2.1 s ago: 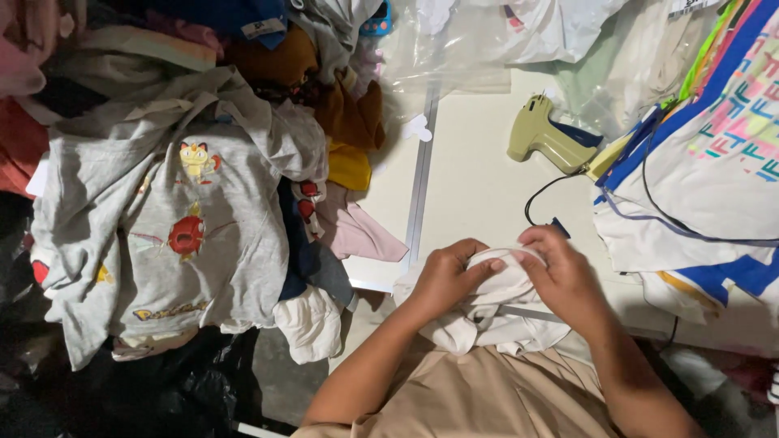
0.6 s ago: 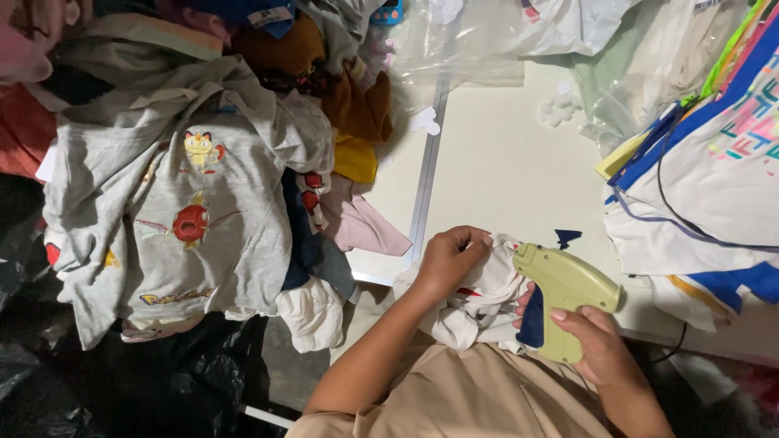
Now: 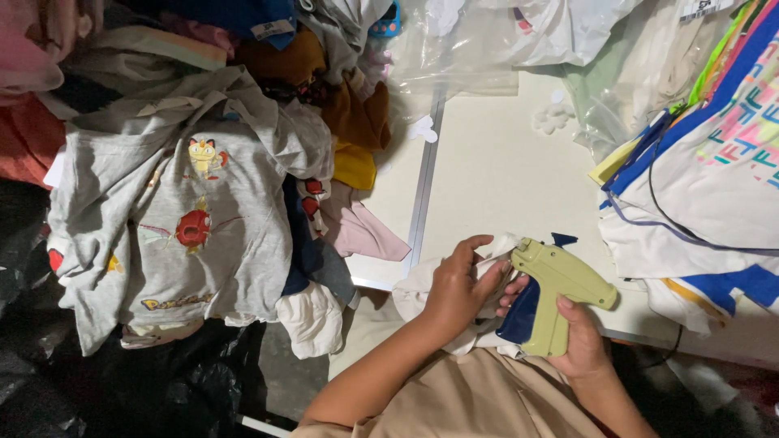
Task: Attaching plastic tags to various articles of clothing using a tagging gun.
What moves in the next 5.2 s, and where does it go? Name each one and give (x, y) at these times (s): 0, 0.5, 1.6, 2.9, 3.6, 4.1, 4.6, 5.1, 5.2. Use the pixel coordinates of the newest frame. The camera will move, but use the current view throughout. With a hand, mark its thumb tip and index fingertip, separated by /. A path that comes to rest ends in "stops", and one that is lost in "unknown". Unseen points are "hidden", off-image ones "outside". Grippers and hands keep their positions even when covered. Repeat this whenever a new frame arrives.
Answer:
olive green tagging gun: (555, 281) (543, 280) (531, 258) (526, 257) (521, 260) (526, 257) (536, 252) (542, 246) (541, 246)
plain cream shirt: (475, 319) (466, 327) (462, 305) (469, 308) (464, 313) stops
small white round tag: hidden hidden (419, 138) (496, 193) (497, 201) (499, 204) (506, 202) stops
left hand: (499, 268)/(490, 243) (496, 276)/(493, 247) (434, 158)/(427, 153) (498, 198)/(498, 196) (498, 202)/(495, 200) (493, 200)/(493, 202) (498, 203)/(503, 197) stops
right hand: (558, 300)/(523, 273) (543, 300)/(527, 265) (505, 260)/(522, 236) (489, 260)/(516, 233) (486, 263)/(511, 238) (494, 265)/(519, 242) (509, 273)/(501, 259) (504, 267)/(509, 247) (504, 266)/(508, 248)

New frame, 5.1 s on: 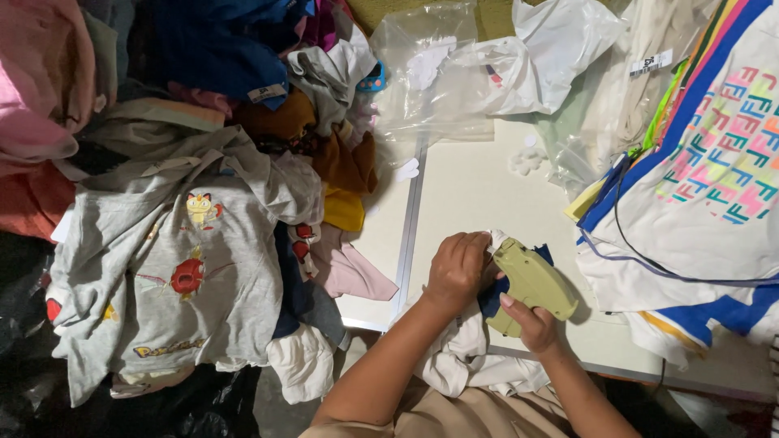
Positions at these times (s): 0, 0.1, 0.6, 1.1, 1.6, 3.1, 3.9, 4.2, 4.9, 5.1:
olive green tagging gun: (531, 280) (531, 280) (525, 272) (527, 279) (527, 278) (540, 190) stops
plain cream shirt: (460, 350) (460, 350) (457, 349) (456, 351) (459, 349) (457, 309) (288, 120) (283, 78) (289, 70) (289, 70)
left hand: (490, 238)/(490, 232) (491, 239)/(490, 233) (488, 243)/(481, 233) (485, 246)/(487, 244) (481, 244)/(484, 242) (396, 231)/(399, 224) (435, 236)/(436, 231) (441, 243)/(441, 234) (486, 245)/(492, 241) (519, 263)/(525, 264)
right hand: (499, 300)/(502, 280) (498, 299)/(501, 281) (504, 299)/(498, 293) (504, 290)/(503, 277) (506, 291)/(499, 291) (490, 302)/(477, 273) (203, 42)/outside (209, 106)/(191, 59) outside outside

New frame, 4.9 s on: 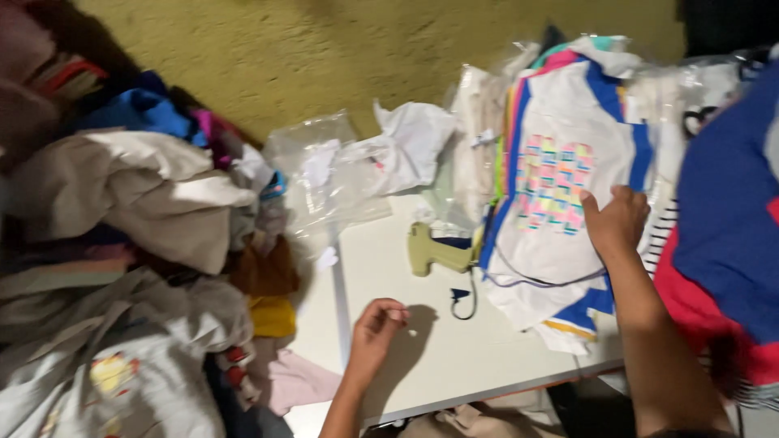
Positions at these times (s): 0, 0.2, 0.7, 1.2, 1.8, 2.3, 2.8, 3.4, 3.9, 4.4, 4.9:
white shirt with colorful letter print: (557, 180) (557, 180) (552, 183) (566, 158) (441, 378) (448, 378) (410, 415) (393, 382) (410, 411) (418, 397) (414, 397)
left hand: (399, 316)/(403, 310) (433, 323)/(439, 322) (433, 328)/(439, 326) (433, 328)/(440, 325) (364, 319)/(420, 298) (426, 382)/(426, 352) (388, 398)/(390, 374) (427, 395)/(413, 367) (406, 382)/(405, 365) (445, 368)/(436, 358) (434, 370)/(432, 359)
right hand: (586, 196)/(612, 189) (596, 206)/(615, 208) (601, 205)/(611, 204) (636, 130)/(633, 118) outside (481, 355)/(475, 332) (446, 357)/(448, 338) (438, 373)/(430, 362) (465, 356)/(459, 340) (455, 377)/(447, 366) (448, 384)/(442, 364)

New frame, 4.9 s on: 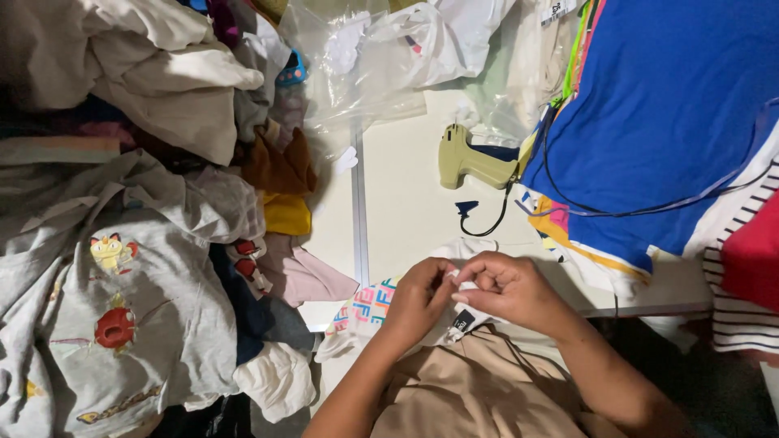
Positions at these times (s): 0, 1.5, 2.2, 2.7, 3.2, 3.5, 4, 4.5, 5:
olive green tagging gun: (469, 159) (460, 163) (514, 289) (496, 276) (494, 270) (486, 266) (492, 274) (491, 265) (486, 261)
white shirt with colorful letter print: (426, 304) (419, 309) (421, 321) (417, 324) (405, 335) (401, 334) (404, 342) (405, 323) (404, 323)
left hand: (452, 283)/(452, 272) (410, 268)/(418, 274) (436, 257)/(436, 253) (434, 256)/(434, 248) (436, 259)/(433, 245) (441, 263)/(435, 247) (446, 275)/(447, 269) (366, 201)/(362, 193) (355, 181)/(356, 183)
right hand: (464, 298)/(462, 278) (473, 184)/(472, 146) (514, 318)/(490, 285) (493, 300)/(470, 281) (494, 280)/(468, 268) (482, 276)/(467, 270) (478, 304)/(479, 285) (465, 283)/(473, 260) (461, 280)/(464, 255)

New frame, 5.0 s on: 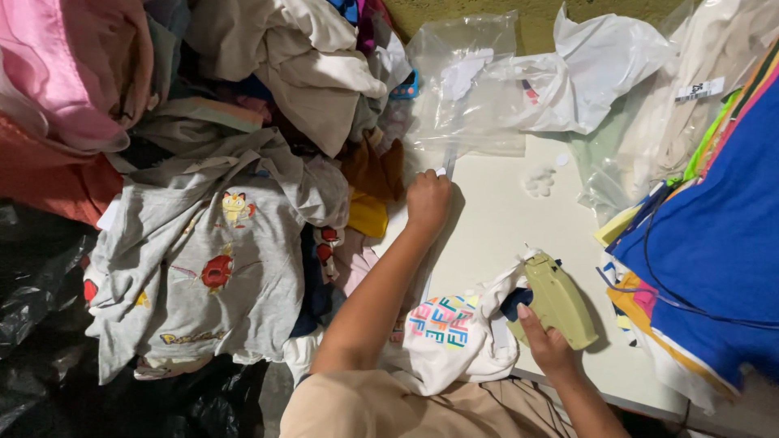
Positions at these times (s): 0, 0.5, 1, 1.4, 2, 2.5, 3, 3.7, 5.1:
olive green tagging gun: (556, 299) (556, 297) (556, 296) (556, 297) (555, 296) (552, 296) (551, 299) (549, 297) (538, 295)
small white round tag: (439, 173) (477, 204) (510, 234) (504, 231) (516, 240) (512, 242) (509, 241) (514, 247) (498, 244)
left hand: (438, 186)/(438, 188) (460, 206)/(466, 203) (505, 245)/(510, 226) (505, 235)/(504, 237) (514, 244)/(515, 243) (503, 242)/(511, 235) (505, 241)/(508, 241) (513, 246)/(507, 242) (496, 246)/(495, 244)
right hand: (524, 310)/(533, 287) (522, 309)/(532, 286) (524, 309)/(531, 284) (524, 310)/(531, 285) (523, 310)/(531, 284) (522, 309)/(528, 285) (521, 311)/(528, 283) (515, 311)/(521, 290) (512, 313)/(517, 293)

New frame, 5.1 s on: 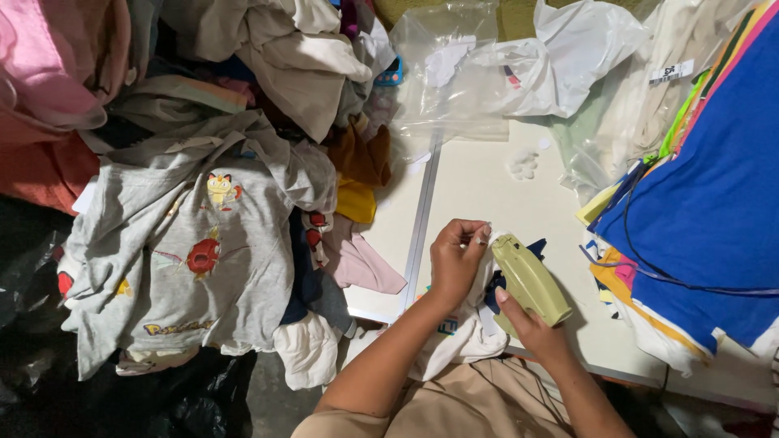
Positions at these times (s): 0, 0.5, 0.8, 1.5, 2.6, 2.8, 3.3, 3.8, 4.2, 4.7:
olive green tagging gun: (528, 279) (533, 276) (536, 271) (533, 274) (557, 221) (533, 217) (537, 209) stops
white shirt with colorful letter print: (455, 332) (454, 339) (454, 340) (454, 340) (460, 307) (458, 308) (435, 304) (514, 249) outside outside
left hand: (486, 232)/(485, 230) (486, 239)/(483, 240) (491, 236)/(489, 237) (490, 244)/(493, 241) (457, 229)/(462, 214) (444, 227)/(451, 222) (400, 218)/(408, 211) (393, 218)/(397, 205) (411, 230)/(412, 220) (415, 223)/(418, 214)
right hand: (503, 298)/(507, 279) (515, 298)/(509, 309) (514, 291)/(514, 294) (515, 295)/(511, 289) (553, 260)/(573, 214) (546, 247)/(563, 208) (535, 250)/(544, 208) (578, 245)/(560, 243) outside (301, 3)/outside

